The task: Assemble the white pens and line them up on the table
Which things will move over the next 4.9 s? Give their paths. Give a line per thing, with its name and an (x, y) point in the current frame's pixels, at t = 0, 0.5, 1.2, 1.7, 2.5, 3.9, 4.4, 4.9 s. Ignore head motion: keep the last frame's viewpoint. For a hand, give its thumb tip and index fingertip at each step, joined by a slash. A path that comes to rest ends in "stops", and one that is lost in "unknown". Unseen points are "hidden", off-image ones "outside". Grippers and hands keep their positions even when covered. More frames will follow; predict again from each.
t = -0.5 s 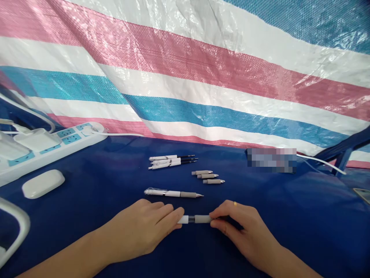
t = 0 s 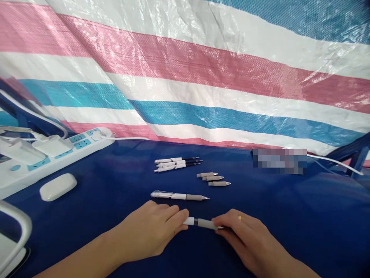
white pen barrel: (188, 221) (188, 222) (188, 223) (189, 222) (190, 222) (178, 206) (181, 202) (181, 202)
grey pen grip tip: (206, 224) (207, 223) (206, 224) (207, 223) (208, 221) (195, 207) (199, 203) (199, 203)
grey pen grip tip: (219, 184) (219, 184) (219, 184) (219, 184) (219, 184) (219, 184) (218, 184) (216, 193)
left hand: (183, 225)/(187, 217) (185, 227)/(187, 219) (183, 225)/(183, 222) (184, 224)/(186, 222) (186, 228)/(187, 223) (176, 214)/(185, 197) (175, 192)/(179, 180) (163, 174)/(168, 167)
right hand: (222, 229)/(212, 225) (220, 228)/(212, 223) (219, 229)/(214, 228) (217, 227)/(213, 224) (215, 230)/(212, 222) (229, 194)/(226, 182) (228, 190)/(224, 185) (228, 195)/(219, 190)

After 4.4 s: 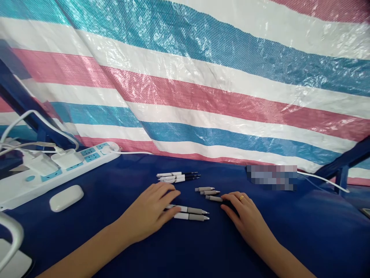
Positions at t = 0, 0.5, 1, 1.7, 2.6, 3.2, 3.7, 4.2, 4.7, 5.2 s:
white pen barrel: (176, 180) (176, 180) (174, 183) (182, 195) (182, 195) (191, 207) (193, 208) (186, 202) (189, 201) (191, 203)
grey pen grip tip: (215, 198) (213, 207) (213, 207) (227, 201) (229, 201) (217, 209) (212, 212) (205, 206) (206, 205) (208, 205)
left hand: (176, 205)/(180, 194) (165, 188)/(169, 181) (165, 188)/(169, 186) (165, 196)/(175, 192) (165, 196)/(175, 193) (172, 207)/(183, 204) (172, 209)/(184, 204) (172, 201)/(180, 198) (175, 201)/(182, 200) (176, 203)/(183, 200)
right hand: (224, 205)/(221, 200) (225, 210)/(216, 204) (225, 210)/(215, 207) (237, 204)/(230, 201) (240, 204)/(234, 201) (228, 213)/(220, 208) (221, 215)/(214, 214) (213, 211)/(208, 209) (214, 205)/(210, 210) (214, 210)/(210, 202)

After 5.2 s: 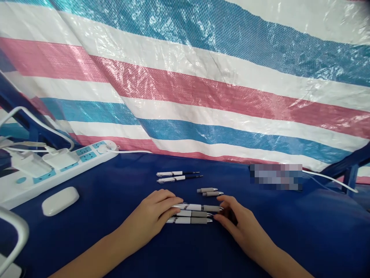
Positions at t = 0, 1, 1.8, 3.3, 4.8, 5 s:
white pen barrel: (175, 178) (175, 178) (175, 178) (175, 178) (181, 189) (182, 190)
grey pen grip tip: (213, 194) (213, 194) (213, 194) (212, 199) (224, 192) (226, 191)
left hand: (176, 206)/(184, 202) (177, 207)/(184, 202) (176, 207)/(184, 204) (182, 222)/(188, 206) (165, 192)/(171, 188) (166, 193)/(173, 189)
right hand: (218, 213)/(213, 205) (218, 215)/(213, 208) (218, 214)/(214, 212) (223, 201)/(218, 200) (234, 194)/(232, 193) (238, 191)/(236, 191)

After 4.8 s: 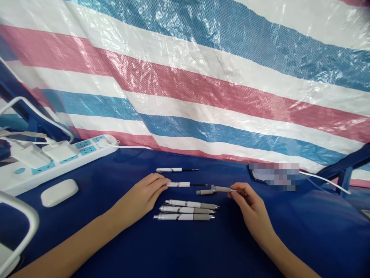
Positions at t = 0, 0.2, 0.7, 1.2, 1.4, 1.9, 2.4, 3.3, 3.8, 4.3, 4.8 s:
white pen barrel: (180, 185) (181, 186) (182, 184) (182, 185) (182, 185) (182, 186) (182, 187) (183, 187) (192, 198) stops
grey pen grip tip: (223, 189) (225, 188) (226, 193) (228, 187) (227, 188) (227, 188) (225, 189) (221, 192) (214, 200) (213, 202) (212, 203)
left hand: (165, 187)/(171, 183) (166, 188)/(172, 184) (166, 188)/(172, 184) (167, 188)/(173, 185) (166, 189)/(172, 185) (167, 188)/(173, 185) (167, 189)/(173, 185) (167, 190)/(174, 185) (171, 201)/(182, 195) stops
right hand: (233, 191)/(231, 190) (236, 188)/(234, 189) (236, 192)/(234, 192) (239, 187)/(237, 188) (237, 189)/(235, 189) (238, 188)/(236, 189) (236, 189)/(234, 190) (231, 191)/(229, 192) (222, 204)/(219, 202) (221, 204)/(218, 199) (222, 204)/(218, 204)

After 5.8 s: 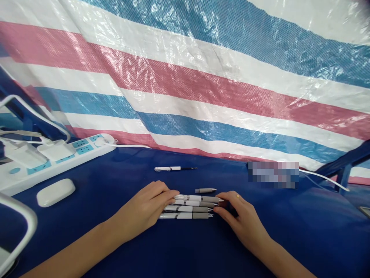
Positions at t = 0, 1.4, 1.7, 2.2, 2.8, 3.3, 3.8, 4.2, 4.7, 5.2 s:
white pen barrel: (171, 168) (171, 168) (171, 168) (171, 168) (171, 168) (171, 168) (171, 168) (171, 168) (172, 169) (173, 180)
grey pen grip tip: (205, 190) (205, 190) (205, 190) (205, 190) (205, 190) (205, 190) (205, 190) (205, 190) (206, 189) (215, 186)
left hand: (169, 199)/(180, 195) (164, 199)/(181, 194) (165, 197)/(180, 193) (172, 198)/(181, 193) (171, 199)/(179, 200) (172, 214)/(181, 201) (171, 221)/(182, 206) (175, 228)/(184, 210) (163, 175)/(167, 163) (164, 180)/(169, 179)
right hand: (218, 205)/(215, 205) (220, 207)/(218, 214) (219, 204)/(216, 210) (217, 206)/(212, 202) (219, 206)/(217, 209) (214, 218)/(211, 202) (210, 226)/(208, 222) (220, 200)/(214, 187) (218, 193)/(210, 185) (223, 191)/(218, 189)

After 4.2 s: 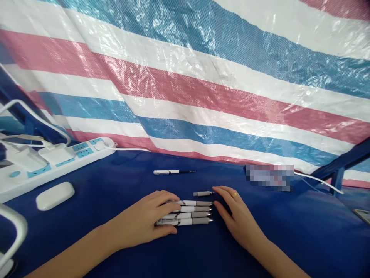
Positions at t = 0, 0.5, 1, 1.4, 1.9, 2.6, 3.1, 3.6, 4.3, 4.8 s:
white pen barrel: (169, 171) (171, 172) (172, 183) (174, 188) (174, 188) (180, 194) (187, 202) (190, 205) stops
grey pen grip tip: (203, 194) (204, 192) (213, 189) (213, 190) (215, 190) (212, 195) (207, 203) (208, 207) (208, 211) (206, 210)
left hand: (173, 231)/(182, 213) (162, 178)/(166, 166) (163, 183)/(168, 182) (164, 188)/(170, 186) (164, 189)/(170, 187) (166, 195)/(175, 192) (171, 204)/(182, 199) (171, 209)/(184, 204) (170, 209)/(183, 204) (168, 207)/(183, 202)
right hand: (218, 203)/(211, 190) (215, 196)/(207, 188) (220, 194)/(216, 192) (222, 193)/(218, 190) (224, 192)/(220, 189) (221, 198)/(216, 195) (218, 207)/(211, 202) (217, 207)/(213, 208) (216, 213)/(217, 217) (214, 213)/(211, 209)

